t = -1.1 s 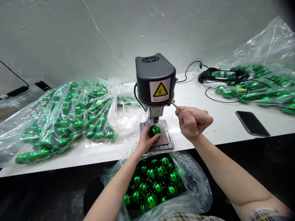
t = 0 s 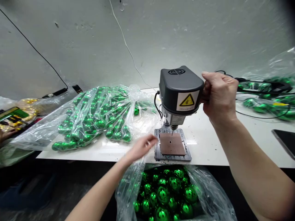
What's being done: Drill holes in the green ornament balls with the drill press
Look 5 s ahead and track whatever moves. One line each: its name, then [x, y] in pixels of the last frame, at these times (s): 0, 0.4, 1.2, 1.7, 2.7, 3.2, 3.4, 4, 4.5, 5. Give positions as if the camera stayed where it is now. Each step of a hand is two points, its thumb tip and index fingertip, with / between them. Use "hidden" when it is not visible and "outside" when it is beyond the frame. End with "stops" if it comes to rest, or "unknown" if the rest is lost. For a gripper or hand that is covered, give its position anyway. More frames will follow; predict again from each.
drill press feed lever: [204, 96] [203, 95] [204, 97] [203, 97] [202, 94] [203, 94] [204, 104] [203, 107] [203, 103] [202, 112]
shiny green ornament ball: [136, 111] [143, 117] [157, 131] [169, 135] [168, 136] [173, 138] stops
right hand: [201, 72]/[210, 90] [200, 71]/[210, 91] [205, 71]/[211, 89] [208, 66]/[211, 87] [200, 68]/[209, 82] [201, 67]/[210, 83] [211, 74]/[215, 98] [212, 78]/[215, 103] [213, 68]/[214, 95] [214, 92]/[217, 115]

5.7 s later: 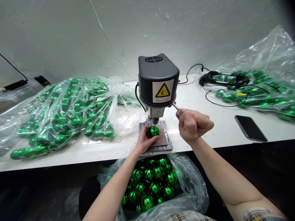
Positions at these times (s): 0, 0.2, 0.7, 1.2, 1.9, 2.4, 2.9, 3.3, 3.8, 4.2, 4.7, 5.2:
drill press feed lever: [177, 108] [177, 98] [177, 94] [177, 95] [177, 96] [178, 96] [179, 95] [179, 84] [178, 84] [179, 87] [177, 106] [176, 109]
shiny green ornament ball: hidden hidden hidden hidden [137, 127] [142, 130] [151, 131] [149, 130] [153, 130] stops
left hand: [159, 136]/[153, 128] [158, 135]/[151, 129] [126, 123]/[127, 122] [125, 119]/[122, 115] [133, 125]/[137, 125] [144, 130]/[142, 128] [155, 132]/[150, 125] [152, 131]/[148, 125] [158, 135]/[153, 125] [158, 136]/[155, 125] [157, 137]/[154, 125] [157, 137]/[152, 128]
right hand: [183, 112]/[190, 127] [185, 68]/[188, 93] [182, 69]/[186, 89] [183, 66]/[186, 88] [185, 66]/[189, 87] [188, 60]/[189, 87] [185, 62]/[189, 86] [178, 52]/[184, 73] [177, 55]/[183, 73] [178, 53]/[183, 74] [189, 98]/[189, 121] [179, 119]/[190, 131]

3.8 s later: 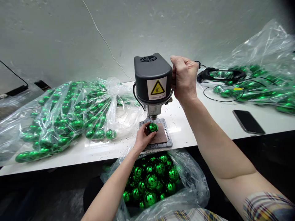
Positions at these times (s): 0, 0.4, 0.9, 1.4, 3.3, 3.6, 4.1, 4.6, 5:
drill press feed lever: [173, 82] [174, 84] [172, 102] [172, 106] [173, 90] [173, 90] [173, 89] [174, 85] [174, 86]
shiny green ornament ball: hidden hidden hidden hidden hidden [121, 116] [140, 126] [152, 128] [154, 130]
left hand: [157, 132]/[152, 123] [157, 134]/[154, 123] [156, 135]/[153, 124] [157, 135]/[151, 127] [122, 126]/[120, 125] [116, 111]/[121, 112] [143, 125]/[140, 121] [155, 131]/[152, 122] [157, 135]/[152, 124]
right hand: [171, 54]/[177, 71] [171, 52]/[177, 72] [182, 95]/[185, 116] [175, 115]/[186, 126] [175, 64]/[180, 81] [175, 62]/[180, 80] [176, 57]/[181, 80] [171, 55]/[178, 71] [172, 49]/[177, 72]

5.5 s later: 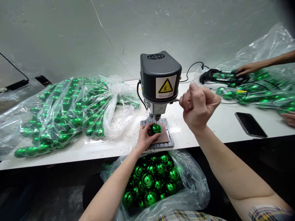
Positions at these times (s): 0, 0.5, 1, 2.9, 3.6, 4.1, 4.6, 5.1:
drill press feed lever: [178, 101] [178, 102] [182, 83] [181, 84] [181, 86] [181, 88] [181, 87] [179, 93]
shiny green ornament ball: hidden hidden hidden hidden [134, 121] [151, 128] [155, 129] [156, 130]
left hand: [159, 134]/[154, 123] [159, 134]/[153, 123] [159, 134]/[154, 124] [126, 102]/[124, 98] [134, 120]/[133, 115] [154, 132]/[151, 122] [160, 133]/[157, 123] [159, 134]/[155, 124]
right hand: [191, 85]/[192, 109] [188, 95]/[191, 114] [179, 57]/[187, 70] [177, 59]/[185, 78] [181, 60]/[187, 78] [184, 57]/[188, 77] [184, 57]/[188, 77] [186, 64]/[191, 86]

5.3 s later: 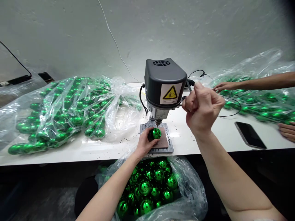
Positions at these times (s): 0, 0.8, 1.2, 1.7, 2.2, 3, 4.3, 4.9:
drill press feed lever: [183, 105] [181, 110] [186, 96] [186, 94] [185, 92] [184, 96] [184, 98] [181, 108]
shiny green ornament ball: [156, 134] [156, 134] [146, 162] hidden hidden hidden hidden hidden
shiny green ornament ball: hidden hidden hidden hidden hidden [149, 135] [156, 133] [156, 133]
left hand: [159, 139]/[155, 128] [159, 139]/[155, 129] [150, 159]/[149, 146] unknown
right hand: [197, 84]/[196, 109] [190, 112]/[195, 129] [188, 69]/[194, 87] [186, 69]/[193, 89] [186, 68]/[192, 88] [193, 63]/[194, 87] [195, 64]/[196, 89] [197, 97]/[196, 120]

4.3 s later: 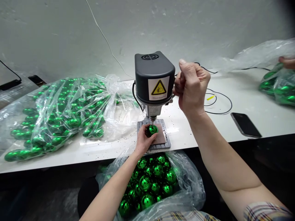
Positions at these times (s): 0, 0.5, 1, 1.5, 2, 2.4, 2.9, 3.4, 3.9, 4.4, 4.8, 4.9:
drill press feed lever: [174, 93] [171, 103] [173, 106] [176, 89] [176, 88] [176, 86] [175, 88] [175, 89] [174, 89] [174, 94] [172, 103] [172, 104]
shiny green ornament ball: [152, 130] [152, 130] [153, 130] [147, 146] hidden hidden hidden hidden hidden hidden hidden hidden
shiny green ornament ball: hidden hidden hidden hidden hidden hidden [129, 122] [148, 131] [151, 130] stops
left hand: [158, 133]/[152, 126] [157, 133]/[152, 125] [157, 134]/[152, 125] [154, 153]/[148, 142] [133, 106]/[132, 105] unknown
right hand: [182, 56]/[185, 83] [186, 91]/[187, 115] [177, 117]/[186, 128] [179, 56]/[184, 79] [174, 60]/[181, 80] [175, 58]/[182, 81] [177, 58]/[181, 79] [177, 56]/[182, 78] [178, 50]/[182, 78] [180, 66]/[184, 89] [182, 100]/[191, 118] [180, 105]/[190, 120]

